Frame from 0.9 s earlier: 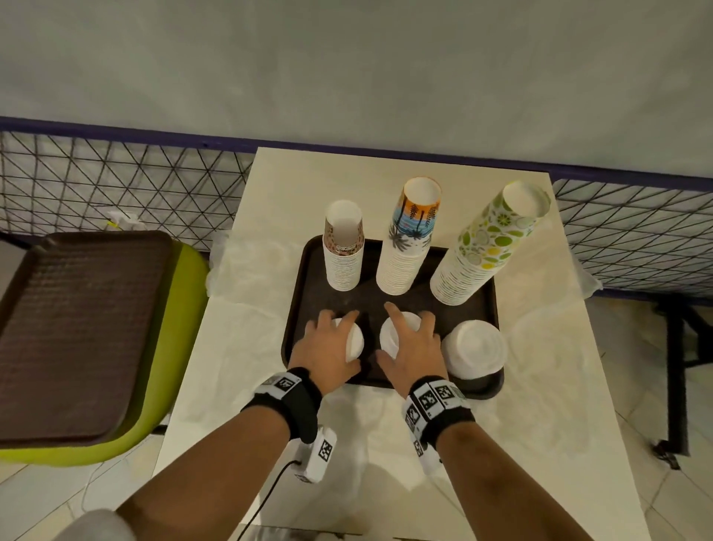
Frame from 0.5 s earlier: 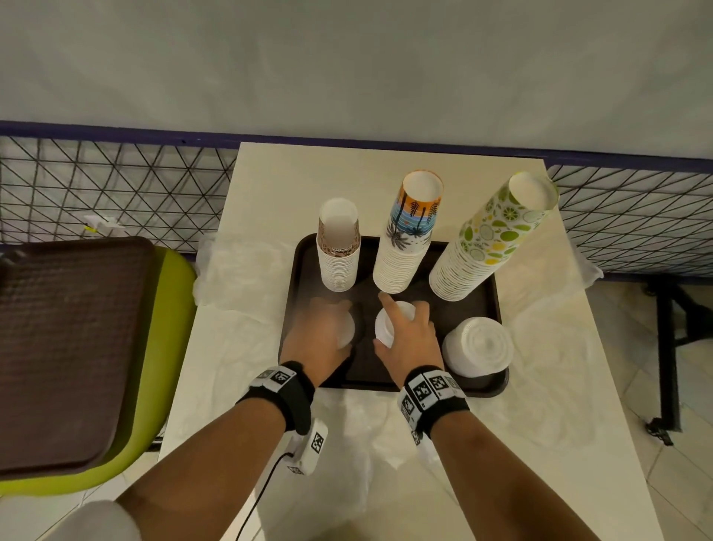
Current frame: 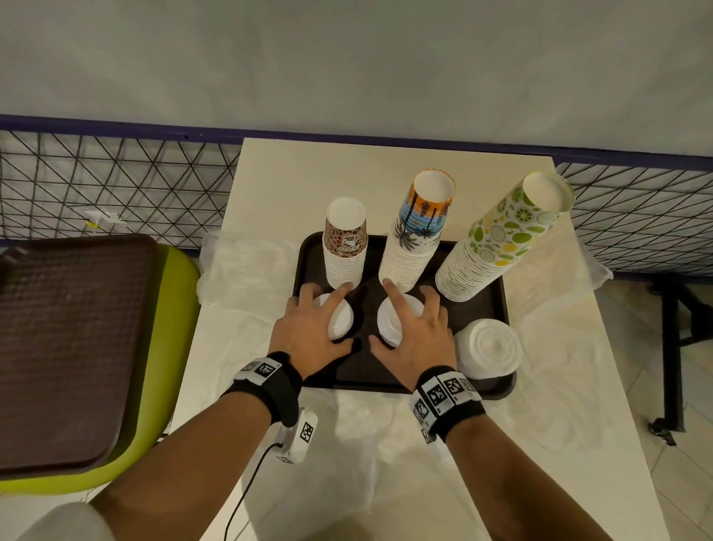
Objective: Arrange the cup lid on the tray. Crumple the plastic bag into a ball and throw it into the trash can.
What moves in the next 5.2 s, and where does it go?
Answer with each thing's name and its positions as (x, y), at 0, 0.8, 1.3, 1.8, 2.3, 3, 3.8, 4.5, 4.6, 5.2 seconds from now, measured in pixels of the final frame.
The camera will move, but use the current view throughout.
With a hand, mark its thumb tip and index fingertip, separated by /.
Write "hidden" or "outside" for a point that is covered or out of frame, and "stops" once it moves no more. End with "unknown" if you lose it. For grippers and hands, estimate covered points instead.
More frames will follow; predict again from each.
large stack of white cup lids: (487, 349) (487, 349) (487, 349) (487, 349) (487, 349) (472, 318) stops
clear plastic bag: (558, 340) (558, 340) (558, 340) (558, 340) (558, 340) (558, 340) (578, 335) (602, 378) (618, 377) (452, 418)
left hand: (355, 342)/(347, 284) (339, 349)/(332, 309) (405, 301)/(386, 283) (390, 309)/(390, 313) (451, 346)/(449, 333) (483, 329)/(478, 342) (545, 410)/(545, 372) (619, 379)/(625, 369) (651, 386)/(644, 347) (461, 460)/(447, 433)
right hand: (371, 340)/(390, 280) (392, 341)/(398, 316) (422, 317)/(431, 304) (413, 318)/(420, 302) (515, 341)/(512, 315) (492, 321)/(491, 293) (585, 269)/(580, 268) (581, 405)/(578, 370) (607, 386)/(606, 381) (517, 462)/(495, 425)

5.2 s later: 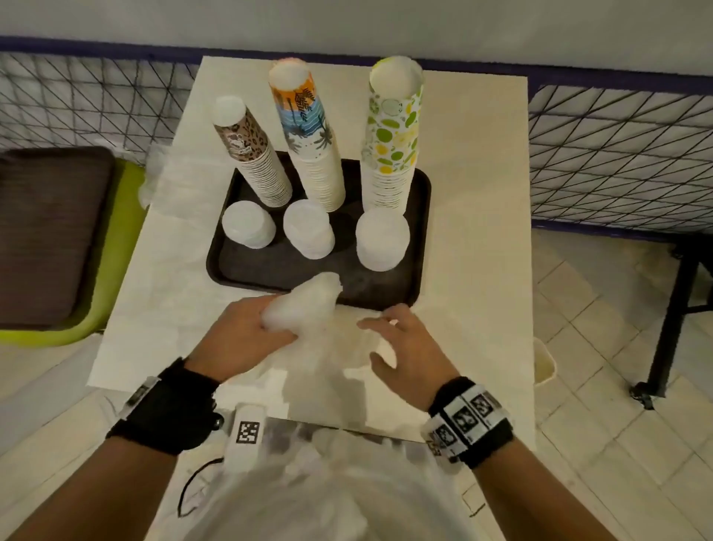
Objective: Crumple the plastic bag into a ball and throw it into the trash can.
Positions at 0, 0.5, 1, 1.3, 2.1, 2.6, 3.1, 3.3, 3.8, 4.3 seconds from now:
clear plastic bag: (305, 305) (237, 341) (178, 337) (53, 342) (81, 252) (218, 296) (164, 276) (89, 263) outside (560, 380)
clear plastic bag: (312, 351) (267, 329) (183, 326) hidden hidden hidden hidden hidden hidden hidden
clear plastic bag: (178, 181) (178, 181) (178, 181) (178, 181) (178, 181) (178, 180) (77, 185) outside hidden hidden
left hand: (303, 338)/(299, 317) (229, 363)/(227, 334) (191, 358)/(196, 306) (152, 353)/(139, 303) (115, 219)/(124, 187) (174, 200)/(180, 201) (18, 163)/(30, 155) outside (79, 279)/(80, 241) (554, 410)/(510, 299)
right hand: (372, 354)/(358, 321) (343, 342)/(327, 337) (260, 282)/(250, 277) (93, 298)/(66, 289) (213, 228)/(154, 255) (237, 313)/(235, 297) (196, 275)/(211, 276) (133, 263)/(152, 246) (81, 304)/(91, 248) (563, 377)/(503, 364)

